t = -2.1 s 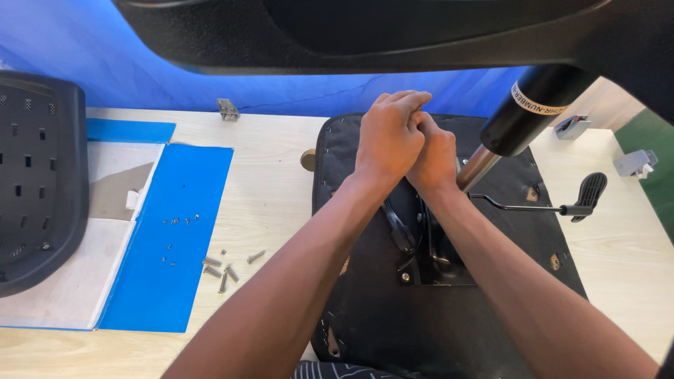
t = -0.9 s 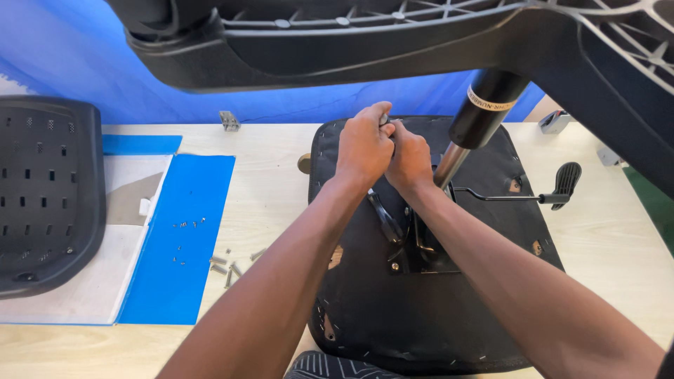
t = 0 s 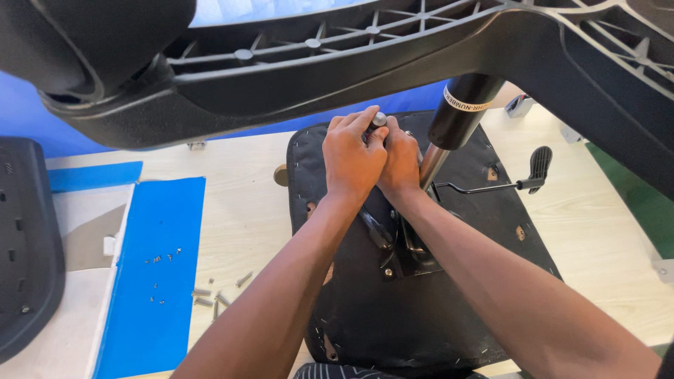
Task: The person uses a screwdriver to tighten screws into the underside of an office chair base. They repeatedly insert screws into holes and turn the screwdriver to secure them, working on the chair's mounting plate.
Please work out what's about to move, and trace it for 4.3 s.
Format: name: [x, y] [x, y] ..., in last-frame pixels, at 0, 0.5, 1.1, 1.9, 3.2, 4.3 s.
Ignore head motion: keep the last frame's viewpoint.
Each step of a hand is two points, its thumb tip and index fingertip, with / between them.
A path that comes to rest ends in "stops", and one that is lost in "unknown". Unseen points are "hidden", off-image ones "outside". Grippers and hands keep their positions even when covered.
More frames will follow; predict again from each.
red and black screwdriver with silver cap: [378, 126] [375, 120] [380, 124] [374, 121] [373, 137] [358, 133]
left hand: [383, 128]/[376, 105] [382, 118]/[378, 102] [383, 123]/[357, 106] [377, 115]/[374, 101] [374, 121]/[367, 118] [371, 127]/[358, 113]

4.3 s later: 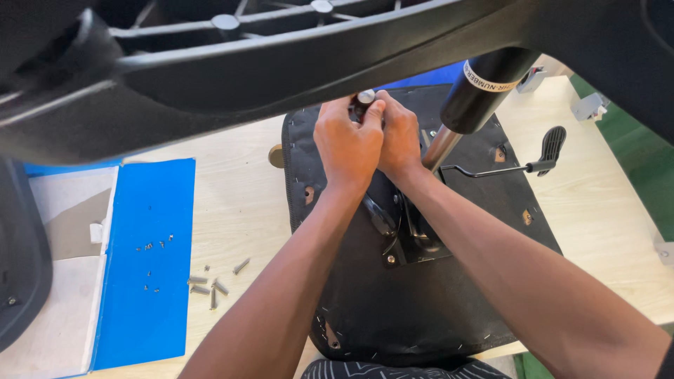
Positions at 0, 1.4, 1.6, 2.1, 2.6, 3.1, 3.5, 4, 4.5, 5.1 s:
red and black screwdriver with silver cap: [361, 108] [373, 100] [367, 98] [361, 110] [379, 116] [374, 106] [369, 99] [376, 107] [377, 111] [360, 99]
left hand: [376, 102]/[363, 86] [381, 102]/[370, 87] [394, 91]/[372, 79] [354, 92]/[351, 97] [378, 90]/[375, 94] [371, 88]/[365, 89] [359, 86]/[361, 87] [383, 79]/[370, 75] [383, 83]/[366, 77] [384, 88]/[367, 83]
right hand: [356, 114]/[371, 109] [365, 118]/[378, 100] [366, 120]/[375, 104] [355, 121]/[359, 101] [359, 112]/[372, 105] [364, 111]/[368, 94] [365, 104]/[366, 88] [362, 107]/[366, 88] [358, 106]/[362, 88] [359, 105]/[362, 97]

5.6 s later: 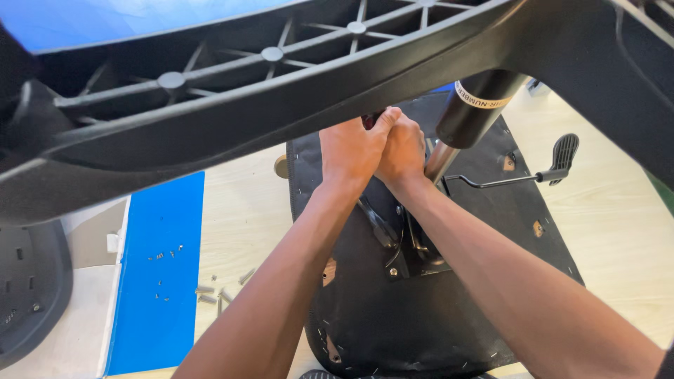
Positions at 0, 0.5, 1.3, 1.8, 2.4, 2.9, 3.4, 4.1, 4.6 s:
red and black screwdriver with silver cap: [370, 122] [376, 118] [381, 111] [382, 111] [381, 122] [393, 116] [381, 111] [388, 105] [386, 99]
black star-shaped chair base: [537, 26] [537, 26] [537, 26] [537, 26] [552, 1] outside outside outside outside
left hand: [397, 113]/[376, 103] [396, 115]/[383, 105] [396, 113]/[384, 107] [402, 115]/[391, 99] [406, 121]/[389, 149] [410, 122]/[396, 113] [403, 119]/[385, 103] [396, 107]/[391, 85] [393, 112]/[370, 66]
right hand: [358, 126]/[376, 123] [358, 128]/[371, 121] [368, 155]/[405, 114] [363, 183]/[418, 111] [376, 169]/[431, 88] [393, 162]/[419, 78] [408, 137]/[433, 55] [374, 125]/[385, 99] [373, 113]/[380, 95]

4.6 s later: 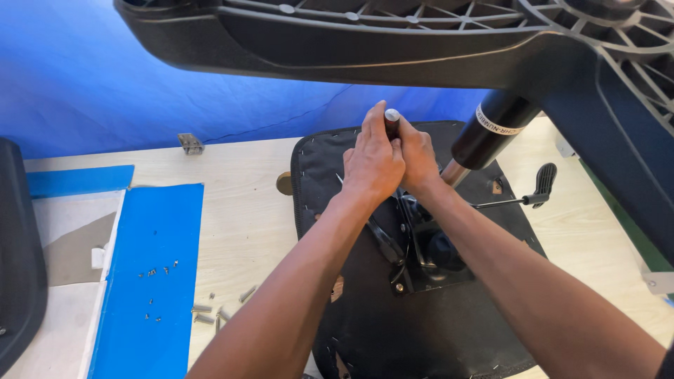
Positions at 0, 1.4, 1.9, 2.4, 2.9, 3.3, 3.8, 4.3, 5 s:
red and black screwdriver with silver cap: [392, 127] [395, 133] [393, 135] [393, 130] [391, 128] [396, 128] [396, 128] [344, 281] [335, 334]
left hand: [399, 139]/[380, 98] [378, 172]/[378, 168] [373, 174]/[374, 173] [351, 186]/[356, 165] [346, 190]/[348, 171] [350, 193]/[354, 179] [360, 193]/[358, 181] [351, 219]/[344, 209] [343, 263]/[342, 261]
right hand: [379, 139]/[386, 124] [368, 148]/[393, 135] [386, 147]/[388, 111] [377, 138]/[392, 105] [378, 129]/[401, 101] [383, 125]/[408, 104] [380, 125]/[407, 104] [346, 228]/[356, 221] [354, 282]/[369, 270]

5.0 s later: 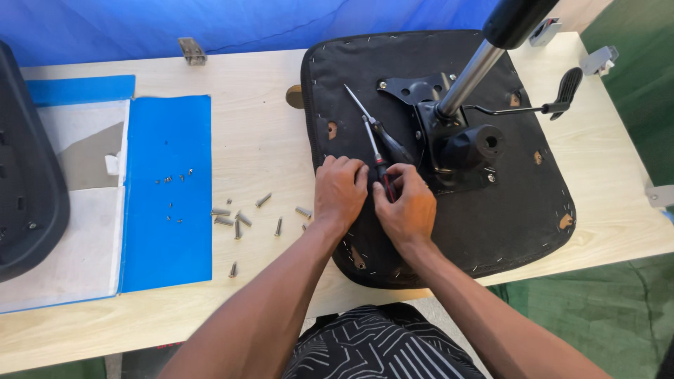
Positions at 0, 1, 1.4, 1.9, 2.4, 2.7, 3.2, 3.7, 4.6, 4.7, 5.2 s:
silver screw: [303, 212] [303, 212] [303, 212] [306, 217] [329, 171] [353, 184] [348, 191] [342, 197] [349, 191] stops
left hand: [365, 168]/[363, 168] [346, 182]/[340, 155] [271, 209]/[270, 189] [305, 216]/[308, 211] [322, 172]/[326, 173] [349, 182]/[352, 180] [342, 197]/[346, 189] [343, 193]/[345, 184] [350, 204]/[339, 170] [354, 210]/[342, 173] [347, 206]/[343, 175]
right hand: [376, 185]/[392, 171] [361, 203]/[367, 174] [327, 215]/[323, 196] [324, 216]/[322, 197] [376, 178]/[373, 169] [360, 183]/[359, 177] [354, 185]/[355, 184] [345, 187]/[356, 188] [352, 197]/[348, 179] [349, 194]/[346, 182] [344, 187]/[358, 187]

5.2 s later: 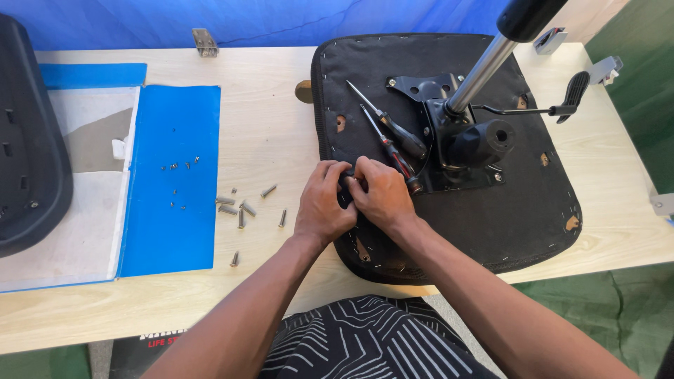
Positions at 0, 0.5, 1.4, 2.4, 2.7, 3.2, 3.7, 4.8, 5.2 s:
red and black screwdriver with silver cap: [395, 156] [385, 145] [423, 113] [408, 139] [402, 143] [404, 130] [409, 133] [413, 122] [411, 125]
silver screw: [353, 182] [353, 183] [360, 186] [359, 188] [366, 187] [378, 175] hidden hidden hidden
left hand: [351, 197]/[347, 165] [359, 199]/[345, 165] [365, 196]/[353, 181] [363, 188]/[358, 179] [382, 187]/[364, 171] [372, 172]/[371, 172] [382, 174]/[374, 169] [369, 173]/[374, 165] [375, 173]/[374, 169]
right hand: [348, 178]/[362, 178] [361, 171]/[382, 176] [411, 119]/[428, 92] [388, 139]/[401, 120] [368, 139]/[414, 129] [369, 144]/[381, 111] [367, 149]/[405, 124] [378, 152]/[392, 101] [372, 150]/[399, 120]

